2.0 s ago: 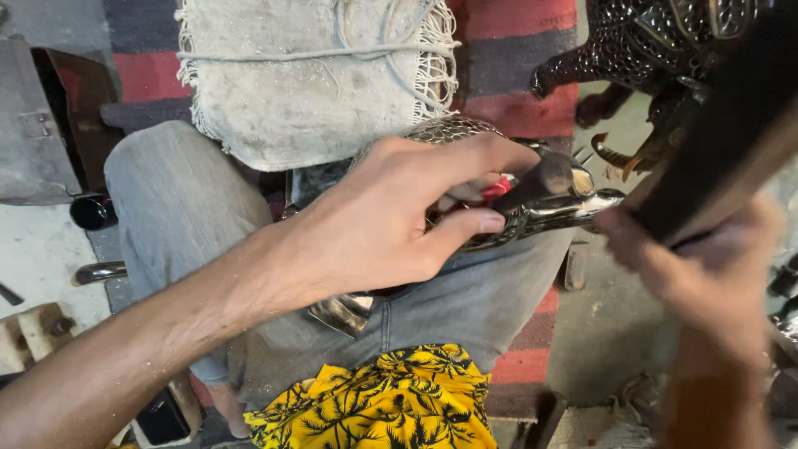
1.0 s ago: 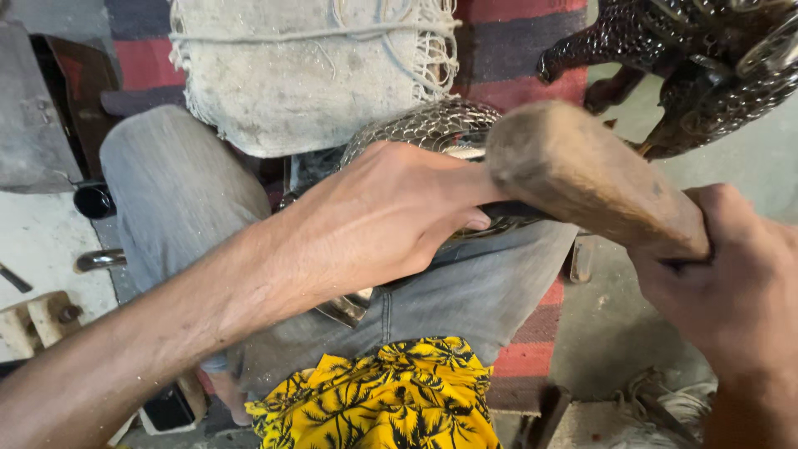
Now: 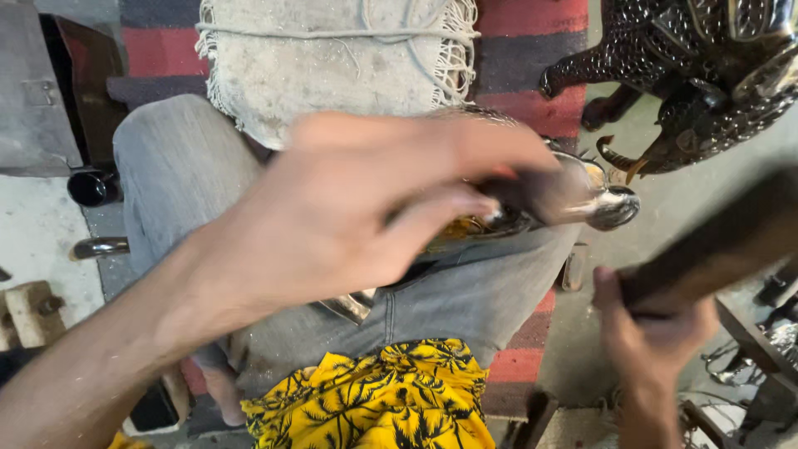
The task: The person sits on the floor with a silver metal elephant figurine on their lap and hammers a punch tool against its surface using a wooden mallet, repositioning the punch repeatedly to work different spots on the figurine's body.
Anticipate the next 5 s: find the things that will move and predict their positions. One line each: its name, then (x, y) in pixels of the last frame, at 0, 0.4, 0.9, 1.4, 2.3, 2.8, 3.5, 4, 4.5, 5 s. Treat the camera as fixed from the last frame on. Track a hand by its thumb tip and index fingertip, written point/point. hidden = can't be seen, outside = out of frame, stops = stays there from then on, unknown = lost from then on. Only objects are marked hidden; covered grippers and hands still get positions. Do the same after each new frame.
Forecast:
metal punch with red band: (530, 191) (508, 114) (544, 175) (560, 208) (551, 241) (494, 154) (530, 190) (508, 169) (425, 147) (397, 156)
wooden mallet stick: (711, 249) (687, 243) outside (766, 229) (775, 308) (755, 302) outside (755, 113) (692, 13) outside
left hand: (479, 211)/(534, 158) (480, 166)/(517, 86) (483, 176)/(557, 149) (491, 184)/(580, 176) (498, 179)/(566, 208) (474, 188)/(502, 126) (480, 203)/(546, 162) (471, 186)/(520, 134) (424, 179)/(420, 130) (420, 178)/(399, 133)
right hand: (604, 272)/(618, 282) (574, 285)/(587, 285) (717, 263)/(719, 265) (665, 243)/(708, 248) (657, 277)/(690, 282) (681, 281)/(742, 281) (713, 260)/(716, 268) (749, 223)/(772, 211) (767, 102)/(780, 103) (785, 110)/outside

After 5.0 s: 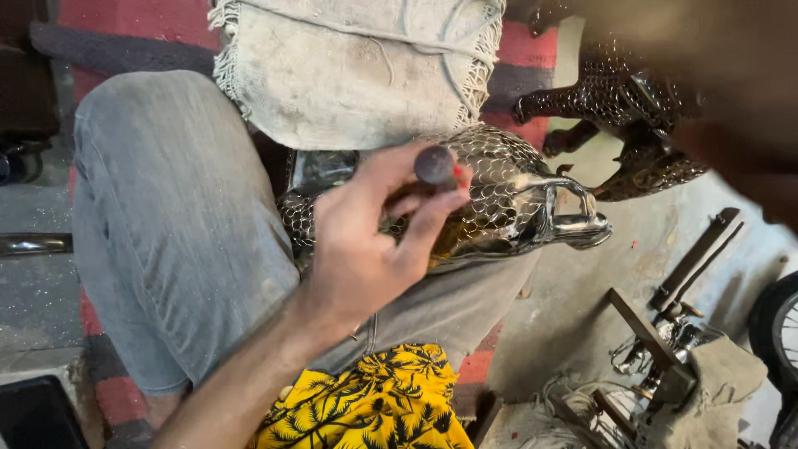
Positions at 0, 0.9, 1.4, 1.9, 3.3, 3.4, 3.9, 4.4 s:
silver metal elephant figurine: (474, 210) (474, 210) (474, 210) (474, 210) (474, 210) (474, 210) (474, 210) (450, 200)
metal punch with red band: (439, 171) (543, 203) (555, 216) (551, 236) (467, 206) (415, 206) (365, 269) (282, 253)
wooden mallet stick: (711, 56) (740, 219) (726, 268) (704, 283) hidden hidden (663, 274) (627, 233)
left hand: (459, 194)/(445, 149) (509, 223)/(568, 178) (500, 216)/(573, 194) (492, 214)/(572, 218) (440, 218)/(489, 170) (418, 223)/(435, 178) (383, 281)/(378, 255) (312, 247)/(294, 237)
right hand: (695, 160)/(701, 170) (672, 257)/(673, 274) (645, 255)/(664, 267) (616, 266)/(628, 268) (578, 330)/(595, 334) (586, 321)/(605, 322) (632, 241)/(648, 226) (584, 222)/(579, 200)

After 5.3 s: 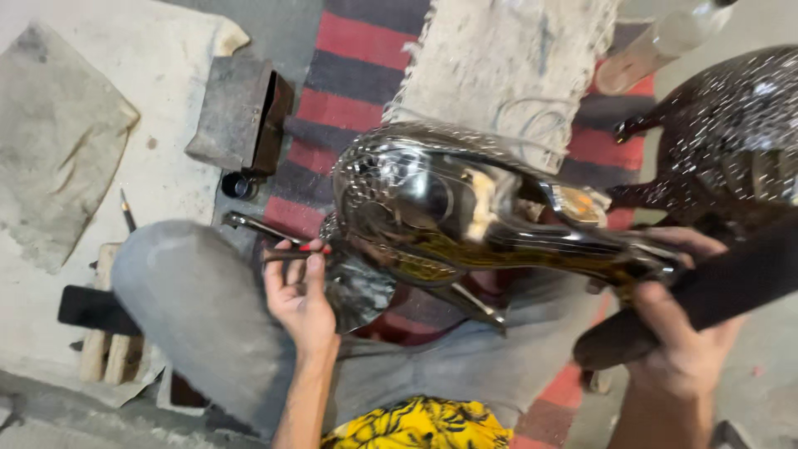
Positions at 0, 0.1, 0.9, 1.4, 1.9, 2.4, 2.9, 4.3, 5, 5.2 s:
silver metal elephant figurine: (443, 212) (448, 196) (489, 200) (505, 211) stops
metal punch with red band: (292, 252) (296, 244) (349, 275) (346, 273) (447, 304) (464, 312) (430, 281) (607, 238) (540, 186) (555, 191)
wooden mallet stick: (704, 297) (720, 272) outside (751, 330) (633, 347) (588, 335) (625, 389) (727, 333) (688, 191) (695, 215)
left hand: (317, 256)/(290, 239) (318, 246)/(291, 230) (373, 270)/(345, 257) (365, 280)/(341, 260) (434, 322)/(450, 314) (447, 311)/(462, 297) (455, 287)/(456, 269) (557, 235)/(631, 221) (542, 211)/(543, 179) (550, 213)/(566, 178)
right hand: (645, 286)/(676, 246) (634, 271)/(662, 234) (669, 234)/(676, 198) (633, 317)/(658, 309) (576, 331)/(579, 323) (549, 330)/(558, 313) (560, 343)/(573, 345) (727, 364)/(752, 357) (761, 264)/(797, 231) (758, 290)/outside

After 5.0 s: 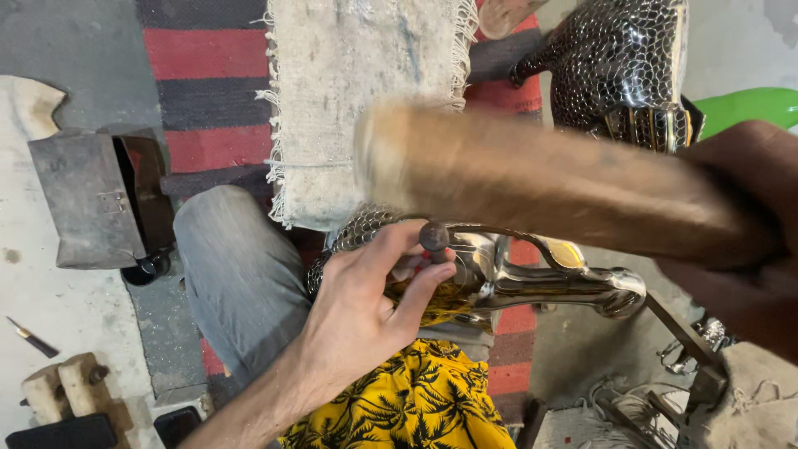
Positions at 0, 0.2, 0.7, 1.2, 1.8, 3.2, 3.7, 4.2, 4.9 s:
silver metal elephant figurine: (455, 272) (455, 272) (455, 272) (455, 346) (417, 347) (453, 218) stops
metal punch with red band: (433, 244) (447, 248) (495, 107) (413, 218) (359, 212) (505, 233) (544, 301) (549, 312) (529, 275)
wooden mallet stick: (567, 185) (578, 202) (731, 303) (716, 324) (718, 247) (568, 283) (622, 288) (631, 320) (635, 249)
left hand: (441, 270)/(433, 236) (448, 274)/(454, 230) (502, 150)/(520, 107) (417, 263)/(425, 226) (379, 248)/(375, 210) (492, 276)/(510, 210) (499, 306)/(562, 292) (504, 298)/(552, 307) (479, 293)/(533, 257)
right hand: (633, 245)/(655, 215) (634, 263)/(658, 230) (638, 311)/(656, 285) (601, 313)/(612, 289) (594, 268)/(613, 245) (507, 285)/(517, 282) (538, 300)/(557, 290) (552, 298)/(582, 293) (579, 270)/(587, 274)

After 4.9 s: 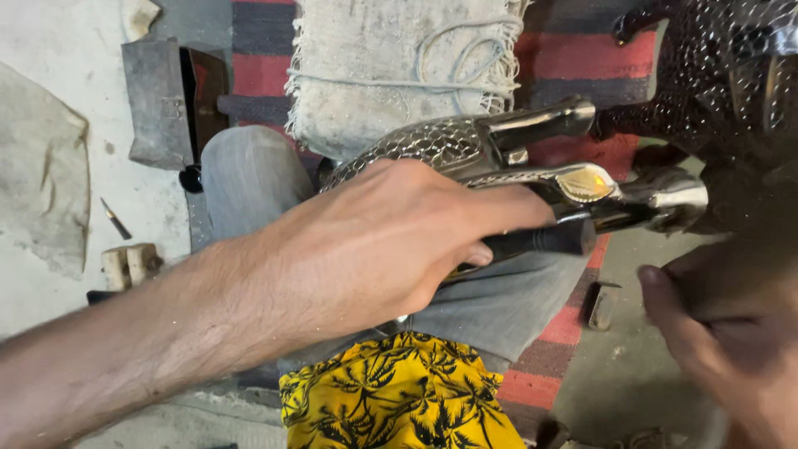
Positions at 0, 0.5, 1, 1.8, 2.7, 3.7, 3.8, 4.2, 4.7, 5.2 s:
metal punch with red band: (536, 241) (447, 222) (437, 214) (410, 214) (510, 215) (550, 315) (547, 313) (545, 266) (541, 305) (535, 283)
wooden mallet stick: (742, 268) (602, 158) (676, 86) (790, 76) (748, 125) (695, 370) (636, 335) (692, 328) (694, 369) (697, 353)
left hand: (464, 250)/(547, 216) (454, 249)/(461, 196) (435, 250)/(419, 208) (434, 239)/(405, 192) (481, 258)/(491, 205) (483, 285)/(555, 309) (485, 285)/(556, 306) (484, 273)/(553, 246) (480, 292)/(569, 300) (440, 255)/(554, 270)
right hand: (647, 279)/(658, 287) (670, 170)/(678, 191) (668, 176)/(663, 136) (683, 173)/(688, 193) (667, 212)/(683, 220) (582, 331)/(603, 338) (555, 312)/(572, 325) (576, 324)/(595, 319) (607, 330)/(636, 342) (634, 330)/(672, 332)

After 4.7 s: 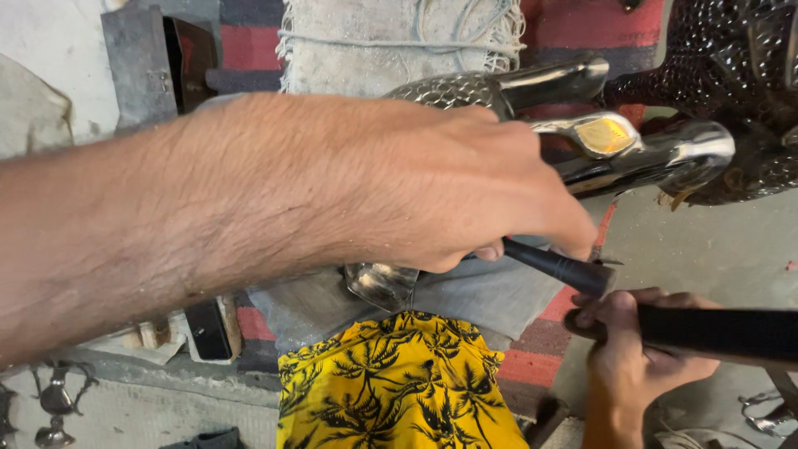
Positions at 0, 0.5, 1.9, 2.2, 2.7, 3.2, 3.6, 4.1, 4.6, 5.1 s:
metal punch with red band: (552, 264) (546, 241) hidden (394, 198) (425, 164) (433, 161) (462, 161) (535, 207) (541, 273) (528, 300)
wooden mallet stick: (704, 332) (707, 316) (469, 137) (418, 116) outside outside outside (654, 120) (625, 282) (713, 391)
left hand: (488, 254)/(582, 258) (446, 217)/(566, 228) (424, 213)/(422, 182) (415, 212)/(398, 189) (439, 196)/(421, 142) (437, 198)/(425, 156) (457, 201)/(448, 137) (482, 236)/(540, 183) (460, 236)/(578, 258) (467, 246)/(526, 284)
right hand: (615, 297)/(644, 308) (643, 295)/(681, 296) (689, 175)/(698, 97) (709, 187)/(735, 98) (698, 147)/(731, 52) (722, 152)/(717, 81) (704, 111)/(784, 61) (680, 207)/(712, 200) (578, 269)/(615, 254) (589, 300)/(618, 319)

